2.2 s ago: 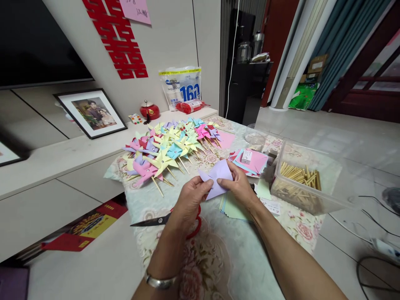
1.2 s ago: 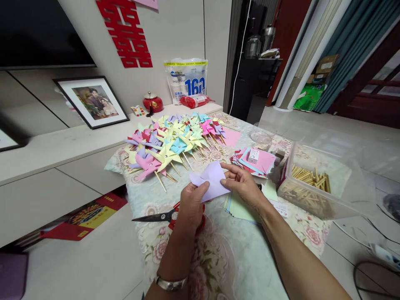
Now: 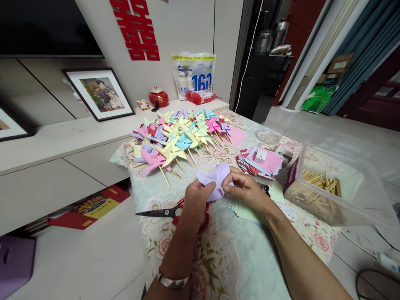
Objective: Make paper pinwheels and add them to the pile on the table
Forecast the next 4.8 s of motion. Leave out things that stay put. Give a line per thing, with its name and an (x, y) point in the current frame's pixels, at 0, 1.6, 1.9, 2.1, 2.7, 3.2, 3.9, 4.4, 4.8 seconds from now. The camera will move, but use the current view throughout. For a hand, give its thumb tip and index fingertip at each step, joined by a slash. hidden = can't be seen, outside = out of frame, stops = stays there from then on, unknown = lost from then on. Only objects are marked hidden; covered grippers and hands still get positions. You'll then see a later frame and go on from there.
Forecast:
purple paper pinwheel: (214, 180) (215, 182) (215, 182) (216, 183) (219, 185) (220, 196) (222, 200) (225, 184) (225, 179)
left hand: (218, 182)/(217, 181) (221, 184)/(219, 180) (222, 185)/(220, 181) (222, 185)/(220, 181) (222, 188)/(221, 186) (220, 201)/(220, 203) (219, 201)/(219, 203) (220, 170)/(221, 176) (231, 181)/(228, 178)
right hand: (223, 187)/(224, 191) (224, 184)/(225, 187) (225, 186)/(226, 189) (225, 185)/(226, 189) (231, 174)/(230, 166) (224, 197)/(216, 169) (224, 202)/(214, 169) (229, 184)/(229, 155) (228, 181)/(230, 155)

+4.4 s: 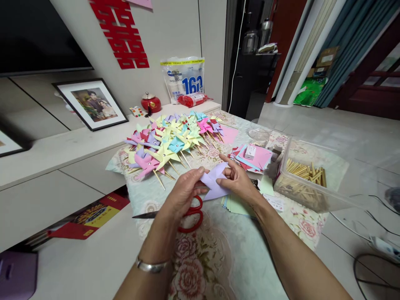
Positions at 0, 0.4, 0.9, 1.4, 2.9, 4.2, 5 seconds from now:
purple paper pinwheel: (214, 182) (214, 177) (206, 181) (198, 180) (204, 183) stops
left hand: (207, 169)/(210, 174) (219, 178)/(217, 175) (208, 179)/(206, 178) (201, 179)/(199, 180) (210, 184)/(210, 182) (210, 185)/(210, 184) (213, 186)/(211, 186)
right hand: (217, 181)/(218, 154) (217, 178)/(220, 153) (215, 178)/(216, 158) (211, 187)/(206, 185) (213, 188)/(216, 191) stops

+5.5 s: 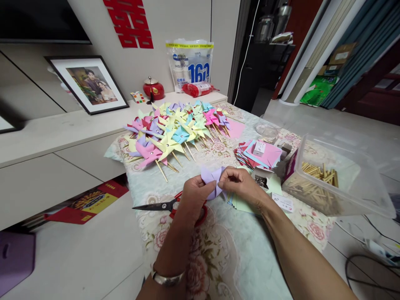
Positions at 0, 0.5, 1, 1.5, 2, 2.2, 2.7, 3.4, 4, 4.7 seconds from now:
purple paper pinwheel: (213, 180) (214, 182) (214, 182) (215, 182) (216, 183) (216, 182) (214, 182) (214, 176) (209, 170) (212, 174)
left hand: (222, 182)/(220, 181) (221, 185)/(221, 183) (220, 185)/(220, 186) (222, 185)/(221, 188) (223, 187)/(222, 185) (220, 185)/(219, 186) (222, 184)/(219, 184) (217, 178)/(215, 178) (212, 172)/(207, 169) (215, 175)/(212, 172)
right hand: (219, 185)/(223, 187) (221, 187)/(224, 188) (221, 188)/(223, 188) (223, 186)/(225, 190) (223, 187)/(226, 189) (222, 183)/(225, 187) (224, 186)/(225, 188) (248, 160)/(246, 159) (265, 179)/(261, 184) (259, 180)/(253, 181)

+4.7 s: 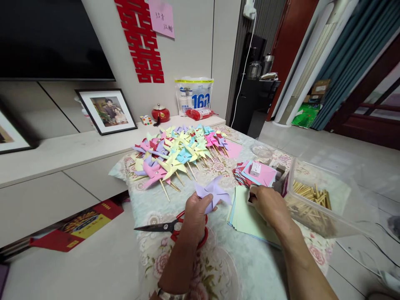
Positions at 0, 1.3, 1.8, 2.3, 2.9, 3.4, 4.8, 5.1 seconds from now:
small metal pin: hidden hidden hidden hidden hidden (237, 189) (220, 196) (220, 197)
right hand: (257, 199)/(252, 201) (250, 200)/(246, 202) (251, 199)/(247, 202) (252, 198)/(247, 200) (250, 194)/(247, 196) (238, 190)/(238, 193) (223, 193)/(223, 200) (223, 194)/(222, 201)

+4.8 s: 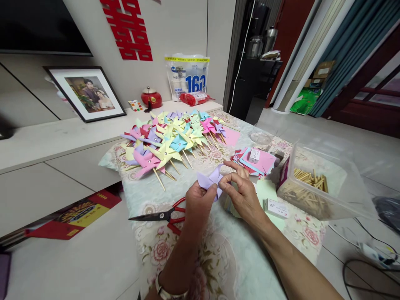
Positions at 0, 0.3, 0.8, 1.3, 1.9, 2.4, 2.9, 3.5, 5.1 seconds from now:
right hand: (221, 181)/(220, 188) (221, 182)/(220, 189) (220, 183)/(220, 188) (219, 183)/(226, 162) (219, 184)/(223, 165) (218, 185)/(220, 167) (218, 185)/(221, 168) (219, 184)/(220, 171) (298, 174)/(291, 179)

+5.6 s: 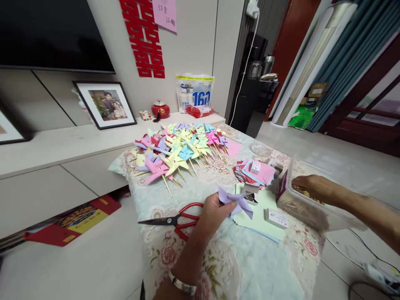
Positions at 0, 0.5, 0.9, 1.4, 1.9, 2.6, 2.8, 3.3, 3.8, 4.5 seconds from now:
purple paper pinwheel: (236, 201) (224, 190) (217, 191) (216, 190) (226, 191) (225, 225) (223, 231) (229, 212) (230, 197) (236, 197)
wooden stick: hidden hidden hidden (202, 181) (203, 181) (216, 189) (215, 193) (212, 197) (217, 190) (224, 190)
left hand: (237, 202)/(236, 200) (227, 192)/(224, 190) (222, 193)/(220, 189) (222, 191)/(219, 189) (217, 188)/(222, 188) (199, 182)/(208, 185) (202, 182)/(203, 179) (217, 186)/(214, 180) (220, 189)/(219, 185) (223, 193)/(225, 187)

